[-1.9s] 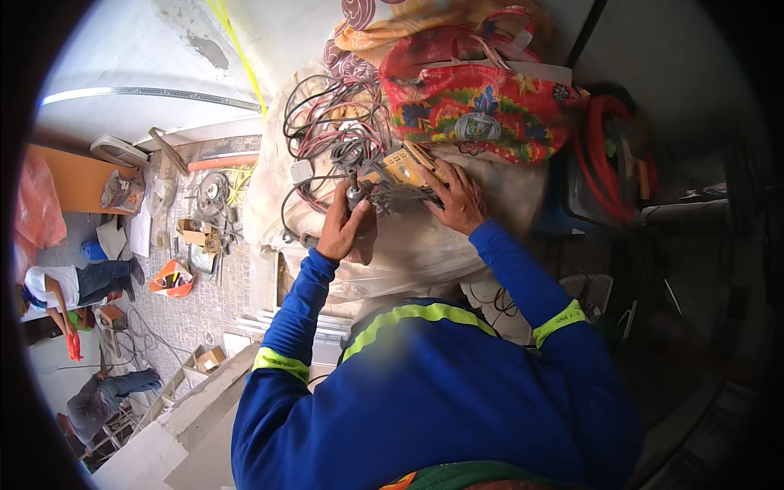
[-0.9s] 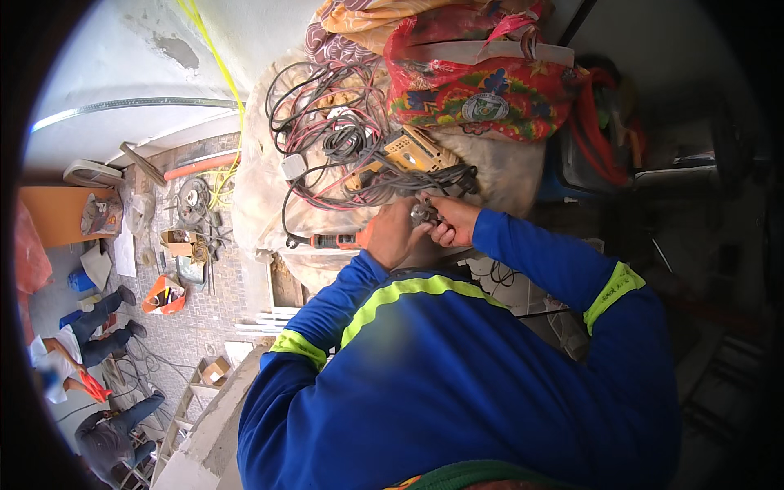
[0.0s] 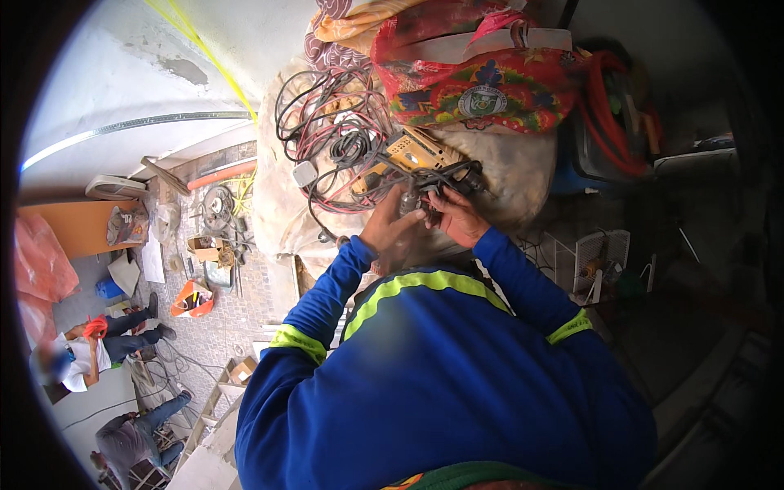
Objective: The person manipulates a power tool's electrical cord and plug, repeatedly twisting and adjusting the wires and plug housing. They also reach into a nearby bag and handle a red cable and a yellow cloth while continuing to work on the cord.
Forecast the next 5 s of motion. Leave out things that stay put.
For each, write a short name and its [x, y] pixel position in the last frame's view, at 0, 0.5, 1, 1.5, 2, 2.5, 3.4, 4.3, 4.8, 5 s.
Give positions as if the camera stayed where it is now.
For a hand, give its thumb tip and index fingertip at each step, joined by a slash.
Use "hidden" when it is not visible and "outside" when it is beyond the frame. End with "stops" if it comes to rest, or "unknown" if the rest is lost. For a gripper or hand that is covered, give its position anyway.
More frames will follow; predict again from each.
metal chuck key: [429, 202] [421, 223] hidden hidden hidden hidden [412, 183] [408, 192] [405, 198] [404, 201]
left hand: [419, 213]/[415, 191] [400, 204]/[392, 186] [405, 188]/[399, 175] [402, 214]/[395, 173] [396, 207]/[397, 182] [414, 206]/[402, 178] [410, 190]/[392, 168] [409, 199]/[392, 173] [391, 192]/[385, 182] [396, 200]/[394, 189]
right hand: [438, 195]/[430, 189] [429, 218]/[422, 201] [423, 184]/[413, 184] [401, 205]/[390, 207] [403, 206]/[393, 203] [417, 198]/[408, 199] [418, 180]/[418, 197] [408, 202]/[415, 196] [415, 200]/[423, 190] [411, 205]/[411, 230]

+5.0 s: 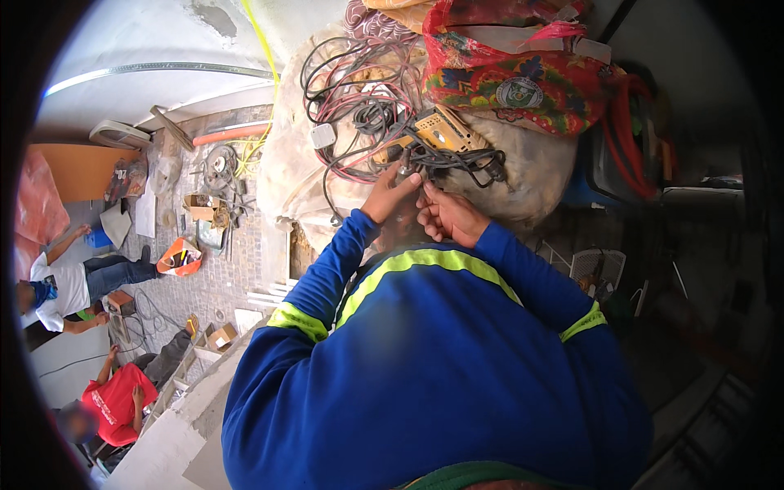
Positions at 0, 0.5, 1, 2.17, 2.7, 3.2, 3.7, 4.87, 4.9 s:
orange electric drill: [405, 220] [412, 223] [402, 217] [411, 206] [412, 207] [406, 207] [404, 206] [405, 214] [404, 214]
metal chuck key: [424, 176] [433, 182] [416, 156] hidden hidden [422, 151] [419, 155] stops
left hand: [416, 175]/[413, 165] [410, 178]/[419, 182] [405, 162]/[411, 154] [425, 157]/[417, 148] [418, 161]/[423, 159] [391, 160]/[404, 156] [392, 159]/[414, 161] [397, 170]/[402, 162] [398, 171]/[403, 162]
right hand: [430, 182]/[426, 207] [425, 188]/[426, 192] [414, 158]/[415, 161] [438, 121]/[437, 141] [429, 134]/[430, 148] [431, 153]/[433, 135] [431, 164]/[425, 152] [419, 164]/[423, 171] [418, 165]/[423, 171]

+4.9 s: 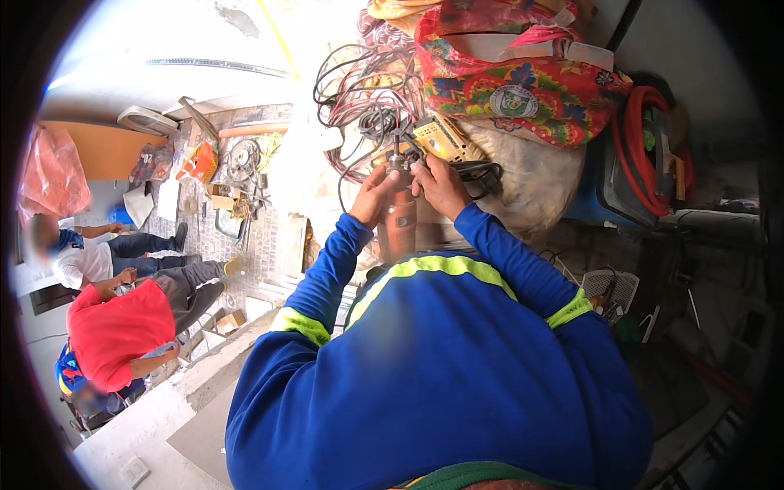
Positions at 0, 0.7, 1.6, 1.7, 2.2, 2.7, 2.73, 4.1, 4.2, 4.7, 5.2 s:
metal chuck key: [414, 160] [412, 166] [430, 150] [429, 150] [437, 162] [429, 163] [429, 163] [418, 157] [415, 156] [405, 156] [406, 164]
left hand: [395, 172]/[402, 164] [402, 167]/[405, 161] [418, 183]/[414, 171] [416, 182]/[414, 169] [408, 176]/[413, 168] [407, 175]/[415, 171] [409, 175]/[417, 171] [404, 171]/[413, 173] [398, 167]/[418, 172] [381, 169]/[402, 171] [385, 171]/[410, 182]
right hand: [415, 168]/[420, 174] [421, 170]/[417, 159] [414, 154]/[428, 159] [417, 154]/[431, 157] [433, 167]/[432, 162] [423, 171]/[425, 173] [424, 171]/[425, 173] [424, 131]/[421, 159] [420, 132]/[416, 159] [411, 154]/[410, 126] [425, 184]/[411, 177]

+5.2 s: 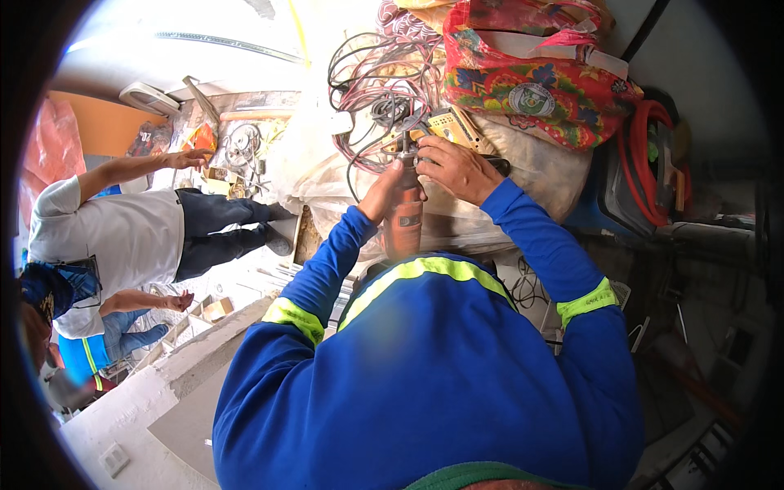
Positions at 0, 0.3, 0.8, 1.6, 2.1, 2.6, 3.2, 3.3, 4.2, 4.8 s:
orange electric drill: [405, 213] [406, 214] [402, 211] [404, 210] [407, 210] [414, 212] [406, 212] [404, 211] [422, 225] [423, 234]
metal chuck key: [420, 156] [423, 161] [449, 155] [432, 156] [432, 155] [442, 161] [420, 151] [415, 148] [448, 163] [443, 186]
left hand: [397, 162]/[420, 175] [408, 171]/[414, 163] [398, 171]/[411, 163] [409, 171]/[404, 161] [418, 169]/[417, 160] [425, 167]/[424, 152] [408, 162]/[407, 150] [402, 159]/[408, 149] [414, 193]/[421, 177] [418, 196]/[414, 180]
right hand: [437, 177]/[425, 168] [439, 177]/[429, 171] [459, 161]/[454, 148] [430, 161]/[430, 158] [428, 168]/[432, 162] [434, 175]/[436, 158] [418, 153]/[425, 150] [414, 153]/[421, 150] [449, 174]/[440, 162] [456, 190]/[440, 179]

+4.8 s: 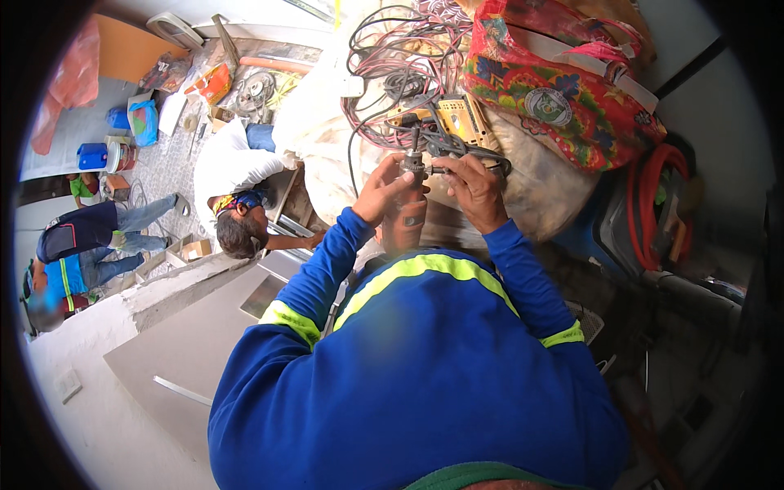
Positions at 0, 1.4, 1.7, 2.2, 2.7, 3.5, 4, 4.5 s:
metal chuck key: [437, 170] [435, 152] [441, 154] [431, 140] [434, 148] [431, 156] [435, 155] [446, 155]
left hand: [411, 175]/[411, 158] [416, 168]/[414, 156] [414, 159]/[421, 152] [415, 153]/[423, 154] [401, 156]/[413, 149] [402, 161]/[410, 150] [415, 167]/[422, 154] [432, 172]/[434, 153]
right hand: [450, 177]/[436, 162] [433, 153]/[434, 148] [430, 164]/[434, 153] [438, 119]/[431, 136] [416, 149]/[422, 143] [445, 159]/[440, 110] [446, 171]/[448, 152] [453, 166]/[463, 153]

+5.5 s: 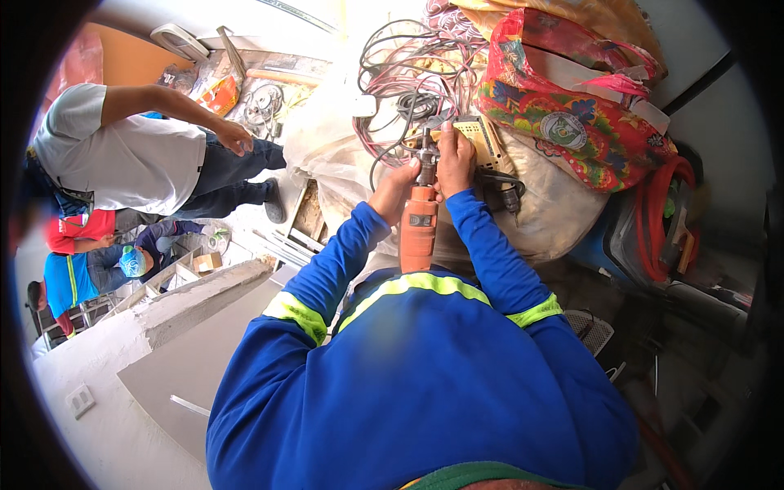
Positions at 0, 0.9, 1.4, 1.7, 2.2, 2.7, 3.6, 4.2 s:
orange electric drill: [419, 217] [404, 209] [402, 207] [414, 208] [414, 203] [424, 204] [417, 197] [422, 202]
metal chuck key: [439, 148] [423, 138] [429, 143] [444, 147] [467, 166] [465, 169] [453, 147] [448, 149]
left hand: [417, 159]/[435, 168] [410, 155]/[420, 169] [404, 163]/[410, 157] [417, 166]/[427, 166] [418, 164]/[423, 160] [426, 161]/[437, 158] [416, 148]/[432, 147] [425, 155]/[426, 145]
right hand: [446, 123]/[442, 143] [433, 126]/[426, 131] [421, 144]/[417, 146] [438, 146]/[435, 154] [472, 146]/[483, 122] [467, 177]/[470, 142] [451, 162]/[451, 158] [455, 153]/[454, 174]

